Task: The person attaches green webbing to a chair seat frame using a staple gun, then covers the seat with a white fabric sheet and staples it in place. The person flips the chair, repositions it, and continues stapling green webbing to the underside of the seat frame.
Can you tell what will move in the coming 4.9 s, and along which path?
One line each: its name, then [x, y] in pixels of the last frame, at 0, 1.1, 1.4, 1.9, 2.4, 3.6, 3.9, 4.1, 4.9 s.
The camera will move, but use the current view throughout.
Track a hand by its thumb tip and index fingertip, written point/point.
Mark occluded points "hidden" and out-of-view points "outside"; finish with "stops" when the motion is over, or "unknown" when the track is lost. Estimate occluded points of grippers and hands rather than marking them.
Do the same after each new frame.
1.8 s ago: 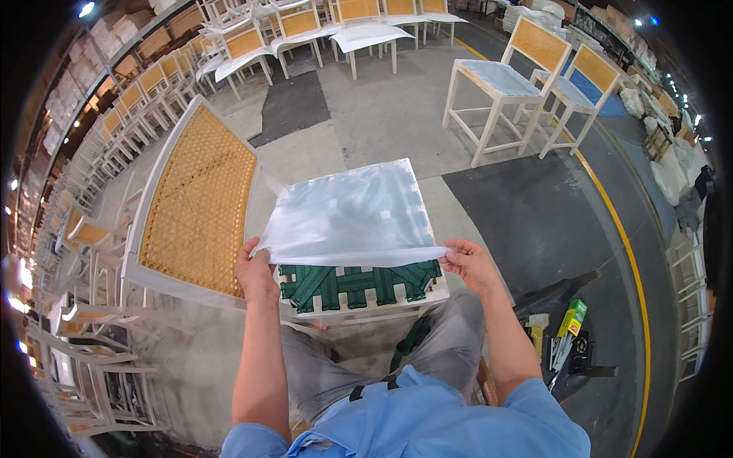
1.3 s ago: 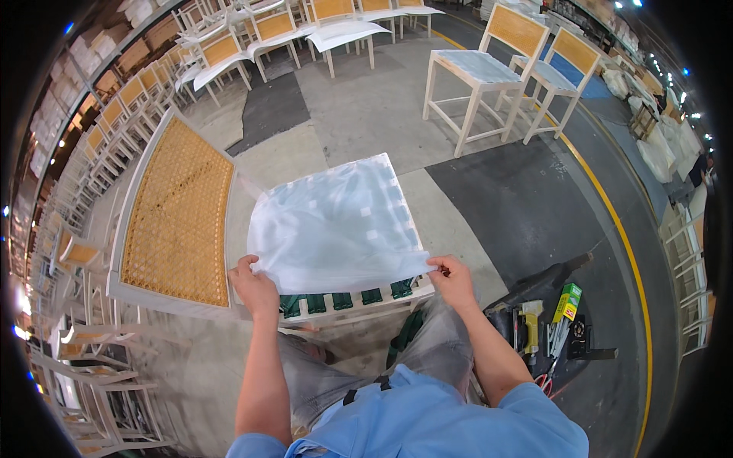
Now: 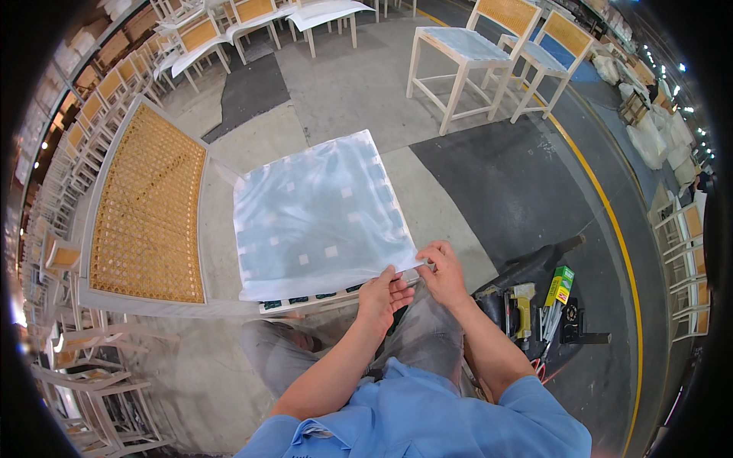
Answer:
left hand: [391, 266]/[400, 276] [407, 272]/[408, 267] [393, 274]/[394, 268] [407, 273]/[409, 268] [406, 275]/[409, 271] [410, 276]/[412, 274] [411, 277]/[413, 274] [410, 282]/[412, 275] [409, 296]/[413, 276]
right hand: [419, 267]/[419, 257] [419, 271]/[421, 263] [415, 271]/[418, 265] [418, 273]/[419, 262] [420, 274]/[419, 266] [423, 276]/[420, 271] [423, 276]/[421, 272] [423, 280]/[419, 274] [513, 314]/[525, 307]

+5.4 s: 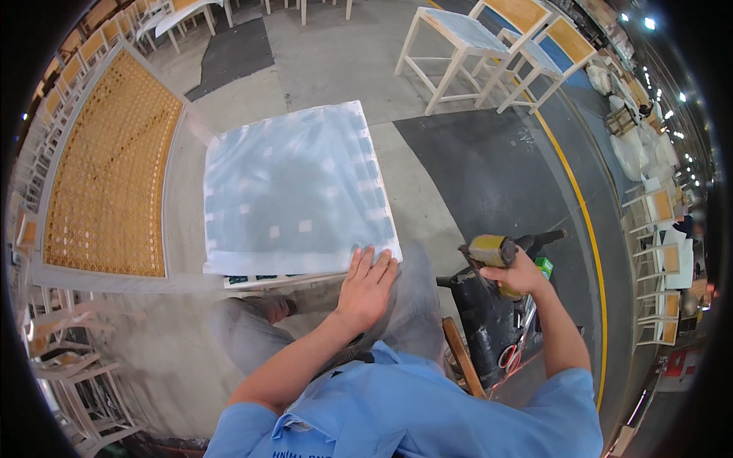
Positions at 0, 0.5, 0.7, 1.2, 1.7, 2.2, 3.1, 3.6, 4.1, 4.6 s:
white wooden chair with cane backrest: [140, 189] [140, 189] [140, 189] [140, 189] [140, 189] [129, 192] [125, 163] stops
white fabric sheet: [295, 192] [293, 195] [291, 197] [292, 194] [297, 198] [288, 198] [254, 221] [246, 229] [237, 228] [236, 230]
yellow pneumatic staple gun: [493, 259] [423, 245] [421, 249] [421, 216] [411, 219] [448, 229] [374, 245] [287, 262] [202, 297] [234, 309]
left hand: [385, 284]/[393, 261] [390, 285]/[397, 261] [389, 284]/[395, 261] [389, 284]/[397, 260] [389, 291]/[393, 267] [253, 278]/[270, 260] [184, 281]/[200, 259] [243, 293]/[246, 304] [240, 290]/[242, 299] [243, 291]/[246, 293]
right hand: [480, 277]/[479, 248] [436, 265]/[407, 236] [438, 266]/[407, 241] [439, 235]/[407, 207] [430, 236]/[397, 207] [446, 247]/[437, 207] [384, 261]/[371, 207] [328, 271]/[290, 225] [254, 281]/[206, 277] [268, 284]/[237, 301]

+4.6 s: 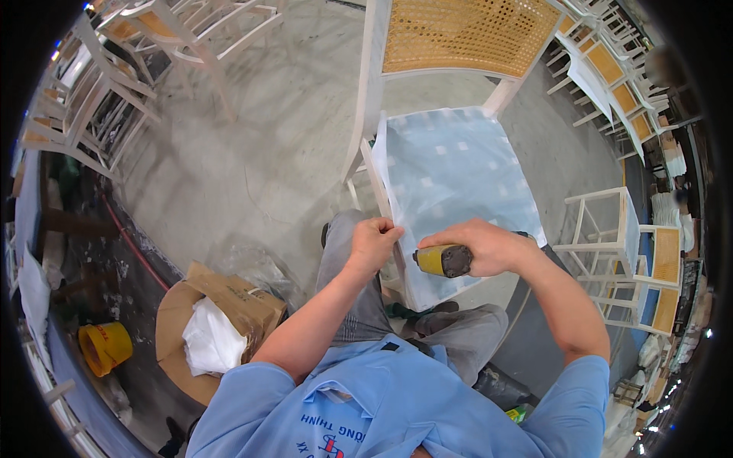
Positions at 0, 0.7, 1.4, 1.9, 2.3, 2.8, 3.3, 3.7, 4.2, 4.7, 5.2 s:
yellow pneumatic staple gun: [444, 260] [432, 261] [473, 231] [476, 234] [469, 225] [425, 215] [423, 213] [418, 167] [406, 175] [409, 139] [392, 142]
left hand: [401, 230]/[398, 233] [403, 232]/[396, 238] [395, 179]/[389, 188] [385, 146]/[385, 154] [402, 184]/[385, 192] [396, 191]/[380, 197] [395, 186]/[380, 196] [386, 161]/[374, 171] [385, 163]/[376, 171] [381, 150]/[372, 155] [373, 148]/[371, 151]
right hand: [462, 265]/[424, 246] [448, 268]/[415, 248] [477, 253]/[451, 212] [479, 256]/[455, 215] [474, 249]/[448, 209] [440, 236]/[407, 208] [440, 227]/[406, 204] [440, 195]/[404, 165] [432, 199]/[392, 177] [432, 172]/[400, 142] [417, 171]/[385, 147]

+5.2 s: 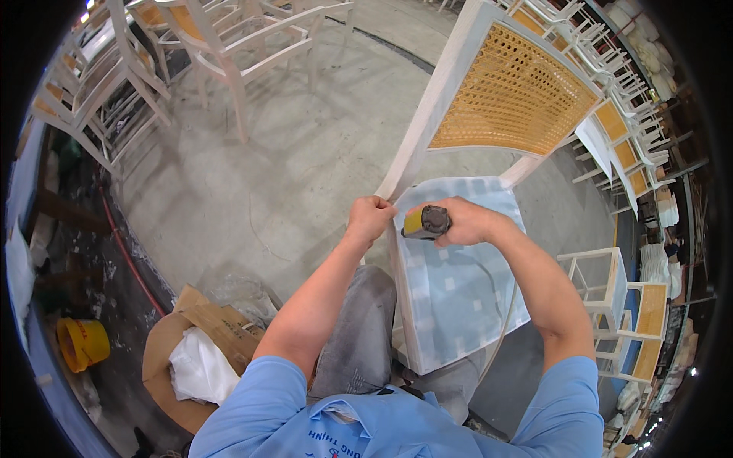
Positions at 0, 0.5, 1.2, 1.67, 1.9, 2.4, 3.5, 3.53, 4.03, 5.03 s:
yellow pneumatic staple gun: [427, 223] [454, 233] [486, 265] [491, 259] [491, 259] [491, 259] [485, 266] [486, 266] [457, 208] [431, 207]
left hand: [395, 210]/[392, 212] [395, 208]/[391, 211] [392, 203]/[391, 208] [395, 202]/[397, 208] [397, 203]/[400, 208] [401, 207]/[394, 205] [394, 211]/[377, 209] [395, 210]/[378, 208] [394, 207]/[372, 201] [391, 202]/[385, 199]
right hand: [439, 246]/[412, 216] [448, 248]/[444, 235] [487, 235]/[490, 227] [415, 214]/[405, 203] [408, 210]/[402, 201] [408, 204]/[410, 199] [489, 268]/[492, 262] [486, 267]/[490, 260] [447, 224]/[449, 202] [431, 229]/[424, 204]

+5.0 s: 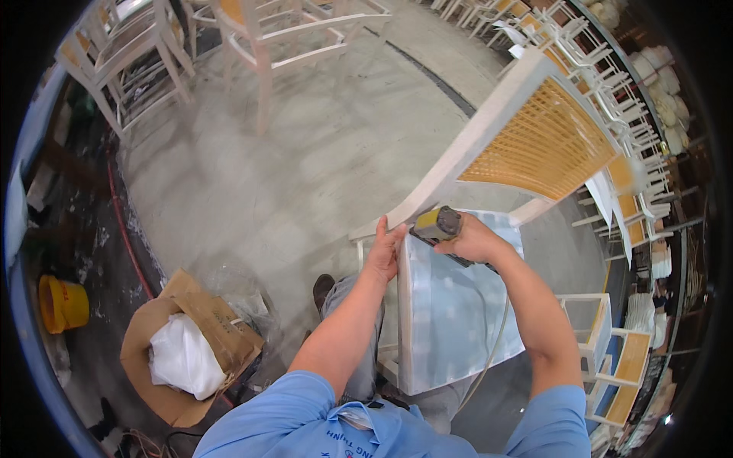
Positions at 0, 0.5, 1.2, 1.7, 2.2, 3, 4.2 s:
white wooden chair with cane backrest: [527, 164] [543, 178] [551, 204] [508, 174] stops
white fabric sheet: [456, 298] [461, 310] [461, 310] [445, 312] [432, 302] [439, 302] [442, 314]
yellow pneumatic staple gun: [440, 231] [513, 344] [490, 336] [482, 337] [482, 337] [482, 333] [515, 246]
left hand: [394, 218]/[386, 214] [423, 317]/[408, 305] [383, 348]/[372, 328] [485, 221]/[479, 207] [482, 220]/[472, 216] [479, 221]/[474, 219] [484, 226]/[471, 225]
right hand: [433, 251]/[429, 225] [500, 323]/[499, 316] [488, 318]/[482, 321] [500, 258]/[501, 245] [485, 230]/[481, 225] [481, 333]/[484, 331] [499, 234]/[498, 236]

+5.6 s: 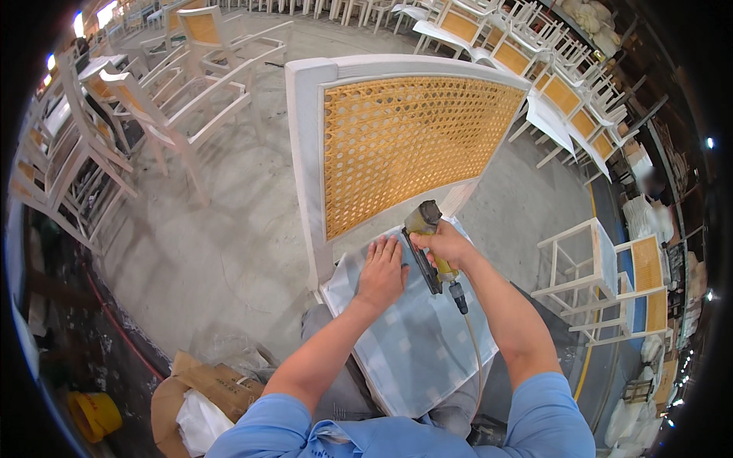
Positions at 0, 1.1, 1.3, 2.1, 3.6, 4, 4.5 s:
white fabric sheet: [412, 315] [428, 316] stops
yellow pneumatic staple gun: [428, 243] [408, 283] [436, 308] [525, 416] [508, 416] [510, 416] [517, 416]
strip of staples: hidden hidden hidden hidden outside [531, 412] hidden
left hand: [406, 268]/[397, 243] [366, 316]/[358, 296] [385, 317]/[409, 321] [512, 406]/[516, 401] [497, 419]/[503, 405] [501, 426]/[503, 412] [505, 439]/[510, 418]
right hand: [409, 237]/[411, 237] [399, 264]/[395, 269] [442, 286]/[426, 290] [488, 455]/[487, 455] outside [523, 434]/[528, 432] [524, 409]/[516, 406]

